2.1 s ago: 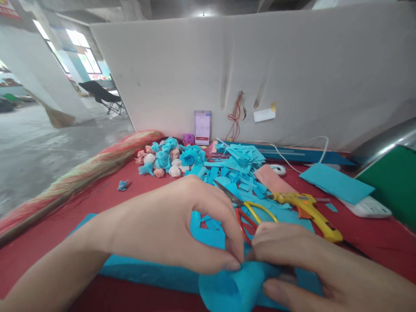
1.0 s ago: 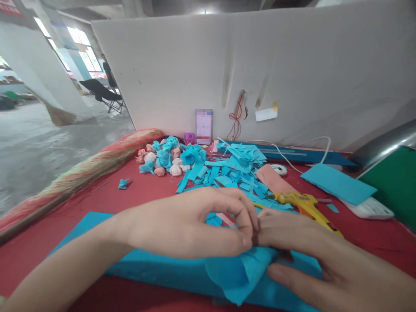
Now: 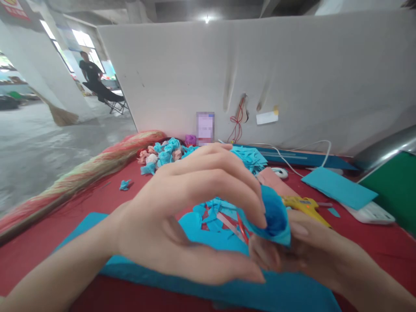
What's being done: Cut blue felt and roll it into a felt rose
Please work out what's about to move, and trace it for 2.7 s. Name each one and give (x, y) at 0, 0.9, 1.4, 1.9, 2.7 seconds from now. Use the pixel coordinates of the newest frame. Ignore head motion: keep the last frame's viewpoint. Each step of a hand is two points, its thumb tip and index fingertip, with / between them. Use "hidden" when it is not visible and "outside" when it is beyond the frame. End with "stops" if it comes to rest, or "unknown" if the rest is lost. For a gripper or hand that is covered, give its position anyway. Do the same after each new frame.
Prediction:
blue felt rose: (270, 217) (263, 207) (265, 206) (262, 201) (265, 198)
right hand: (284, 221)/(286, 269) (275, 212)/(274, 252) (280, 213)/(258, 245) unknown

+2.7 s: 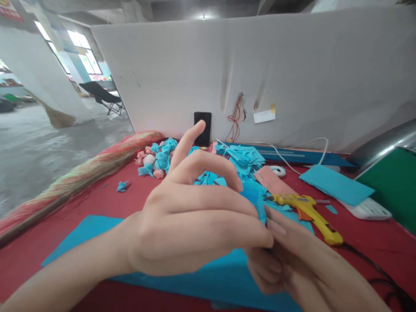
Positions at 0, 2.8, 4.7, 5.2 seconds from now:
blue felt rose: (255, 198) (280, 232) (261, 272) (258, 272)
left hand: (246, 207)/(263, 237) (223, 188)/(241, 199) (263, 237)/(244, 239) (261, 238)/(256, 248)
right hand: (270, 218)/(274, 256) (275, 265)/(244, 236) unknown

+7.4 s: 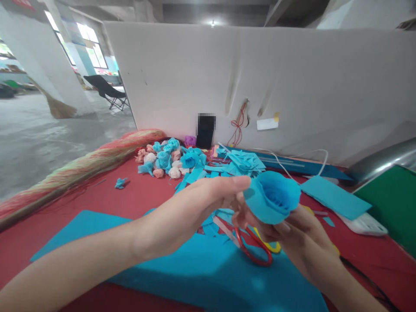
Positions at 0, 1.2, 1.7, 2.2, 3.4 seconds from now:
blue felt rose: (273, 197) (306, 210) (294, 209) hidden (262, 194)
left hand: (250, 180)/(250, 223) (266, 204)/(268, 230) (271, 212)/(261, 208) (259, 191)/(265, 212) (245, 174)/(243, 193)

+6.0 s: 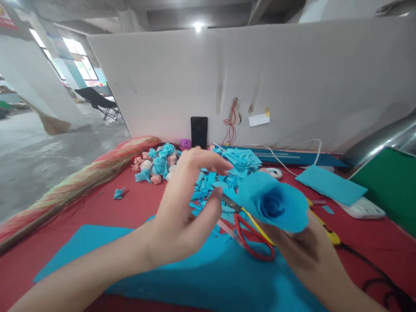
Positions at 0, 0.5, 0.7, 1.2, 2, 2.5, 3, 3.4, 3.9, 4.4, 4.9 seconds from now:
blue felt rose: (273, 204) (266, 206) (264, 204) (259, 209) (253, 200) (255, 198) (263, 192) (267, 198) (255, 208) (248, 215) (249, 210)
left hand: (219, 188)/(236, 180) (246, 196)/(242, 202) (242, 193)/(240, 200) (235, 181)/(241, 194) (238, 182)/(232, 199) (238, 181)/(233, 201) (255, 200)/(247, 206) (253, 202)/(245, 212) (251, 223)/(266, 195) (260, 229)/(270, 207) (259, 222)/(264, 203)
right hand: (253, 213)/(246, 202) (249, 209)/(242, 203) (247, 212)/(243, 207) (241, 214)/(235, 201) (240, 211)/(229, 199) (244, 210)/(232, 193) (248, 207)/(241, 194) (253, 206)/(244, 195) (250, 208)/(241, 200) (245, 213)/(240, 213) (248, 211)/(236, 206)

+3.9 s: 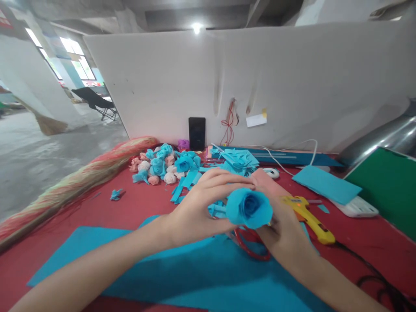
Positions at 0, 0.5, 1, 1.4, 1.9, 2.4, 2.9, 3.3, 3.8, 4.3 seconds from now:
blue felt rose: (250, 208) (242, 215) (243, 209) (240, 211) (239, 222) (237, 220) (233, 226) (234, 223) stops
blue felt petal: (151, 224) (151, 224) (151, 224) (151, 224) (151, 224) (151, 224) (145, 231) stops
left hand: (245, 223)/(259, 195) (253, 228)/(264, 206) (253, 221)/(258, 202) (247, 217)/(253, 206) (187, 226)/(194, 218) (169, 210)/(172, 212) (150, 231)/(154, 222) (148, 224)/(151, 224) (147, 231)/(153, 222) (145, 230)/(155, 222)
right hand: (245, 208)/(236, 200) (239, 213)/(235, 212) (243, 211)/(231, 206) (239, 208)/(231, 205) (234, 214)/(225, 212) (230, 216)/(221, 217) (225, 222)/(213, 222) (225, 223)/(217, 222) (231, 227)/(218, 230) (229, 227)/(217, 233)

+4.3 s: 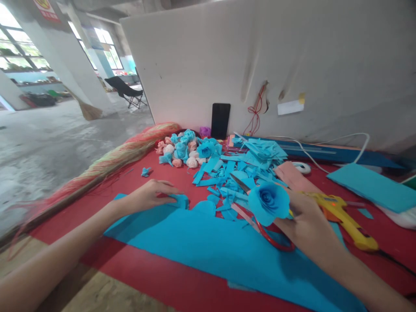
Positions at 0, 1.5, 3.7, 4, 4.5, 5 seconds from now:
blue felt rose: (268, 202) hidden hidden hidden hidden (316, 203)
blue felt petal: (178, 201) (254, 169) hidden hidden hidden (354, 163)
left hand: (175, 202)/(182, 197) (238, 154)/(238, 151) (283, 198)/(330, 194) (288, 209)/(331, 194) (271, 217)/(339, 187) (306, 202)/(314, 217)

